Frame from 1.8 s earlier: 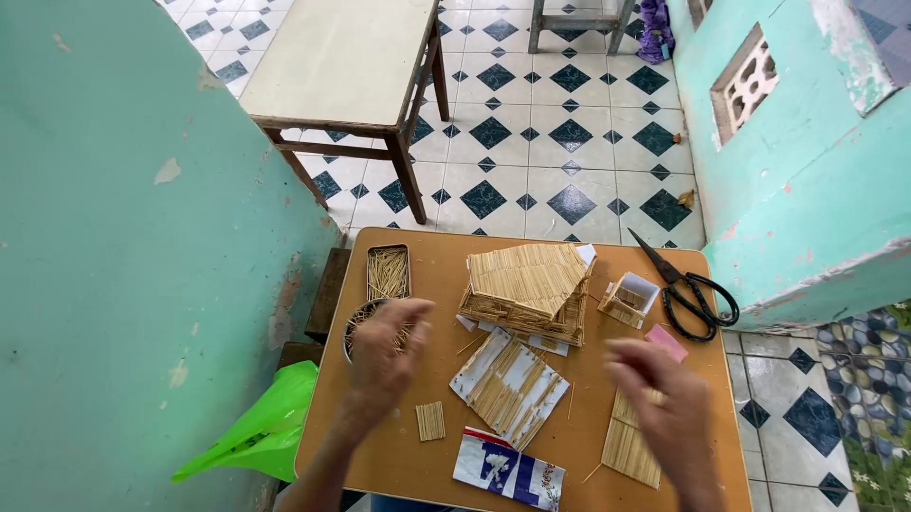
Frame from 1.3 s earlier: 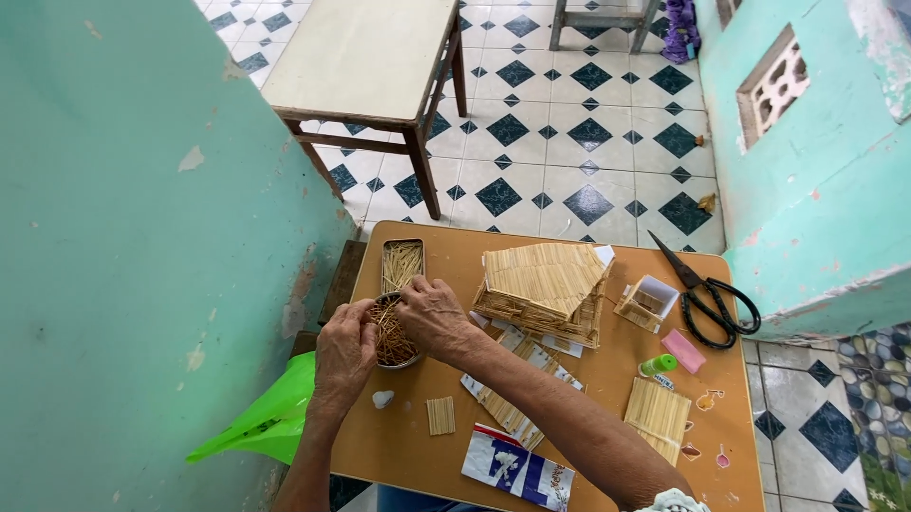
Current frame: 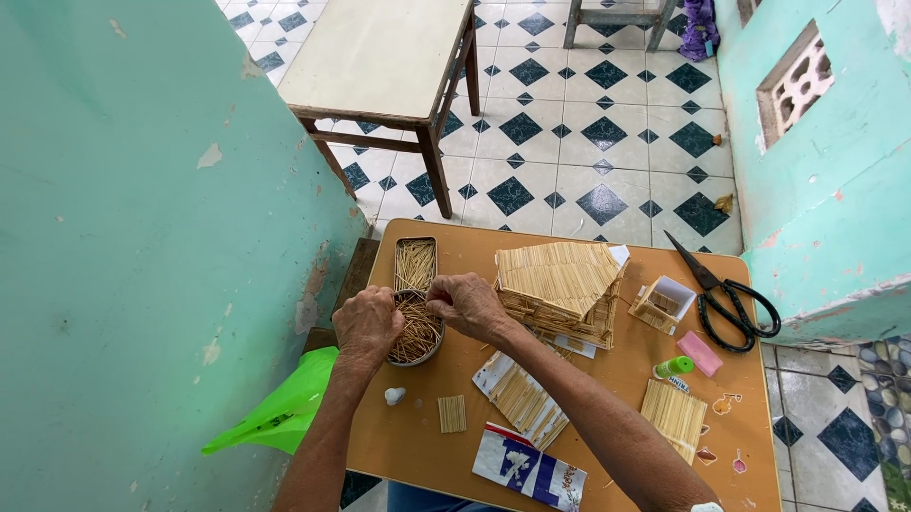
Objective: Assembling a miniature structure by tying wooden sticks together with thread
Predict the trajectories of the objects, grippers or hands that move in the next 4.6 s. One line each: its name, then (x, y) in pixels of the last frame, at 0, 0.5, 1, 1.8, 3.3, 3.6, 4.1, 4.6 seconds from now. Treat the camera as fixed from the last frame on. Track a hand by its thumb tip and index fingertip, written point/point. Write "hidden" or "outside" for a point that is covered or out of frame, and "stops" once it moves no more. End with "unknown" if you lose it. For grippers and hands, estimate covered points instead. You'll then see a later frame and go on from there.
thin wooden stick: hidden hidden hidden (400, 314) (442, 310) (454, 310) (468, 319) (535, 348)
left hand: (395, 311)/(388, 309) (395, 310)/(385, 310) (379, 307)/(374, 311) (385, 309)/(385, 317) (438, 314)/(443, 312) (447, 309)/(454, 303) (456, 311)/(464, 304) (535, 335)/(545, 325)
right hand: (430, 303)/(431, 304) (437, 300)/(437, 301) (431, 298)/(428, 304) (410, 319)/(406, 321) (447, 321)/(438, 325) (456, 318)/(455, 322) (669, 260)/(669, 260) (735, 334)/(749, 309)

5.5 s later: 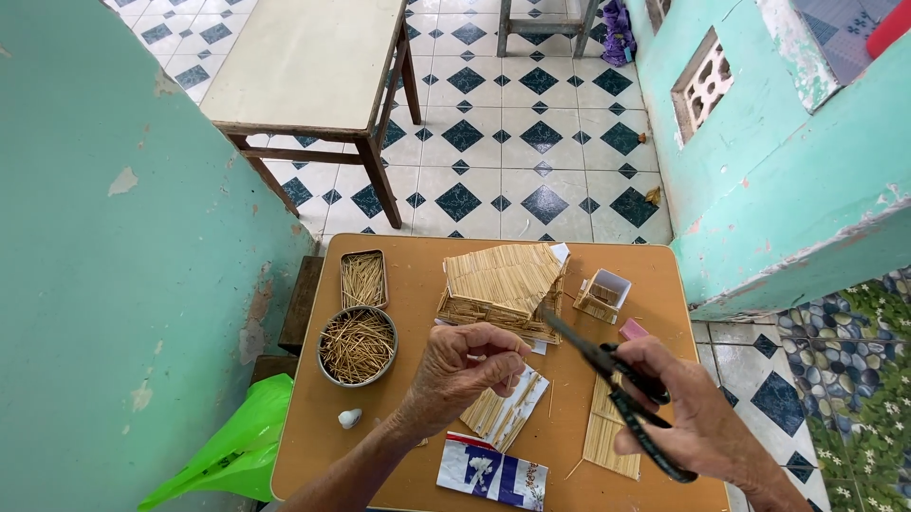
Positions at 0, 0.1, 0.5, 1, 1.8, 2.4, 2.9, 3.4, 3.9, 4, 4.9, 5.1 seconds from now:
black scissors: (609, 370) (599, 375) (602, 378) (605, 383) (645, 368) (699, 348) (679, 272) (642, 274) stops
thin wooden stick: (518, 357) (525, 358) (534, 355) (536, 356) (585, 316) (565, 329) hidden hidden hidden hidden hidden hidden
left hand: (522, 362)/(527, 355) (531, 364)/(537, 354) (541, 364)/(544, 357) (546, 361)/(551, 355) (582, 328)/(590, 325) (568, 323)/(572, 328) (543, 393)/(550, 390) (547, 423)/(545, 376) (590, 462)/(594, 416) (575, 468)/(583, 419) (466, 401)/(455, 357) (462, 363)/(447, 323)
right hand: (608, 442)/(610, 374) (598, 443)/(608, 373) (603, 444)/(616, 379) (598, 438)/(631, 378) (630, 405)/(662, 376) (671, 371)/(696, 343) (679, 288)/(705, 286) (636, 294)/(668, 294) (564, 425)/(546, 394) (554, 417)/(539, 419) (592, 346)/(600, 318) (534, 351)/(545, 315)

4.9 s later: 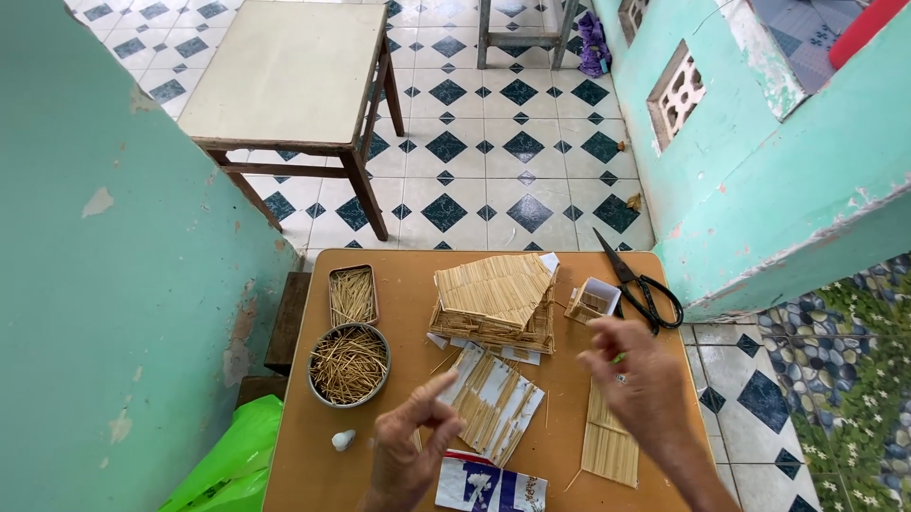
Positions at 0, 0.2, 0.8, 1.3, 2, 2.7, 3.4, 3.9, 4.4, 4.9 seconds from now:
thin wooden stick: hidden hidden hidden hidden hidden hidden (514, 404) (551, 410) (564, 423) (546, 437)
white card panel with sticks: (492, 402) (492, 402) (492, 402) (492, 402) (479, 390) (444, 388) stops
left hand: (462, 417)/(450, 372) (457, 379)/(441, 338) (487, 320)/(472, 289) (482, 316)/(467, 284) (460, 404)/(445, 368) (441, 417)/(424, 379) (516, 400)/(481, 354) (519, 418)/(513, 372) (541, 431)/(550, 402) (538, 432)/(549, 409)
right hand: (585, 355)/(593, 327) (527, 362)/(537, 325) (513, 331)/(512, 307) (510, 321)/(511, 290) (505, 360)/(510, 349) (459, 353)/(463, 338) (512, 428)/(524, 405) (554, 431)/(569, 410) (567, 446)/(585, 429) (545, 453)/(548, 444)

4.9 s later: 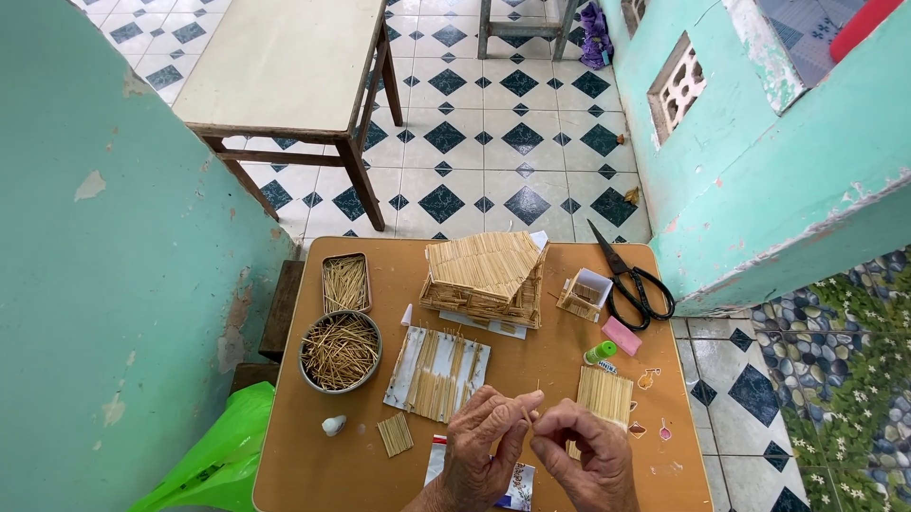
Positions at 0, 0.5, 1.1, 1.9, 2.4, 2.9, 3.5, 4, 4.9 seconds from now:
thin wooden stick: (534, 422) (528, 430) (538, 426) (541, 414) (542, 416) (539, 416) (527, 407) (511, 392) (544, 429)
left hand: (525, 417)/(537, 394) (514, 442)/(541, 404) (520, 423)/(540, 411) (540, 416)/(541, 411) (543, 418)/(545, 413) (535, 415)/(537, 415) (534, 420)/(534, 415) (512, 387)/(516, 388) (539, 423)/(537, 423)
right hand: (533, 438)/(536, 430) (533, 446)/(537, 439) (544, 445)/(547, 434) (540, 430)/(545, 425) (542, 430)/(543, 425) (546, 427)/(546, 418) (535, 406)/(521, 398) (559, 403)/(549, 392) (552, 435)/(553, 441)

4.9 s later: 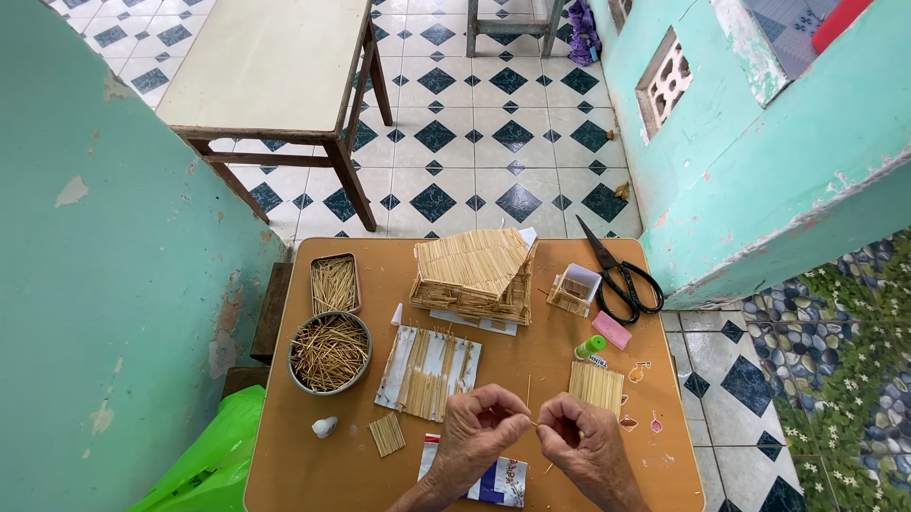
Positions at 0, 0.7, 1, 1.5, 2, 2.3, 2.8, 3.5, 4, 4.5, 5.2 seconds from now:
black scissors: (618, 273) (618, 273) (618, 273) (611, 266) (671, 246) (767, 265) (634, 400) (577, 423) (582, 423) (589, 428) (696, 399)
thin wooden stick: (535, 424) (554, 415) (545, 381) (532, 374) (528, 381) (535, 386) (540, 382) (536, 390) (541, 391) (548, 396) (591, 388)
left hand: (529, 418)/(527, 418) (554, 421)/(552, 421) (535, 390)/(536, 392) (525, 380)/(525, 382) (515, 385)/(515, 384) (526, 400)/(531, 394) (532, 394)/(536, 387) (529, 398)/(536, 390) (534, 401)/(541, 392) (543, 402)/(550, 396) (586, 394)/(592, 387)
right hand: (544, 430)/(544, 436) (568, 410)/(570, 418) (638, 304)/(631, 295) (619, 298)/(639, 293) (667, 281)/(664, 275) (748, 313)/(731, 292) (638, 391)/(619, 420) (585, 468)/(581, 438) (593, 471)/(582, 423) (590, 469)/(592, 448) (641, 427)/(653, 421)

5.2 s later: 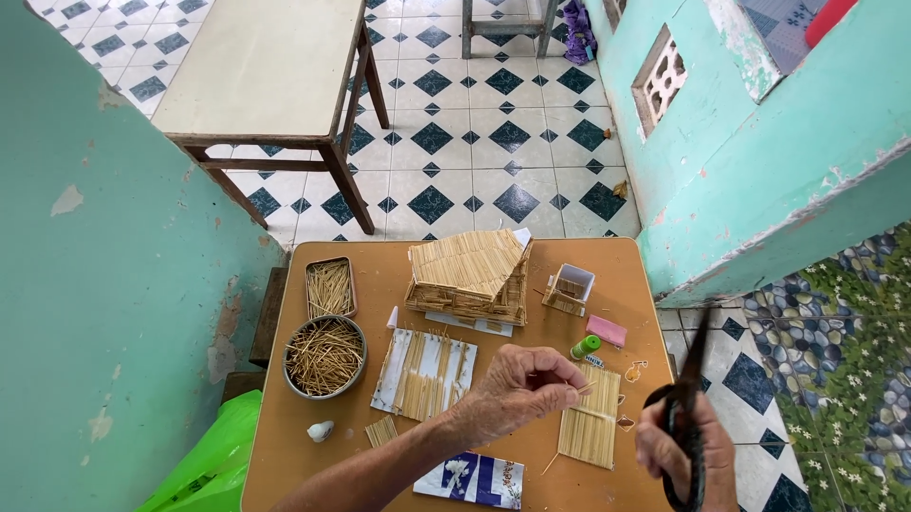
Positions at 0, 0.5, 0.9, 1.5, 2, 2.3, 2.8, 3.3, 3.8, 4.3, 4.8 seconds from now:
black scissors: (686, 398) (622, 390) (605, 410) (668, 384) (620, 381) (605, 381) (595, 397) stops
thin wooden stick: (585, 388) (573, 398) (566, 405) (579, 385) (548, 374) (541, 372) (532, 377) stops
left hand: (580, 394)/(586, 388) (562, 397)/(570, 394) (561, 401)/(560, 409) (535, 409)/(535, 342) (541, 368)/(543, 365) (534, 363)/(537, 362) (525, 376)/(532, 370) (528, 387)/(535, 378) stops
right hand: (637, 427)/(649, 421) (579, 404)/(611, 388) (569, 412)/(601, 402) (605, 394)/(634, 384) (561, 381)/(565, 382) (549, 382)/(554, 383) (581, 429)/(585, 406) (587, 434)/(602, 397) (587, 432)/(606, 401) stops

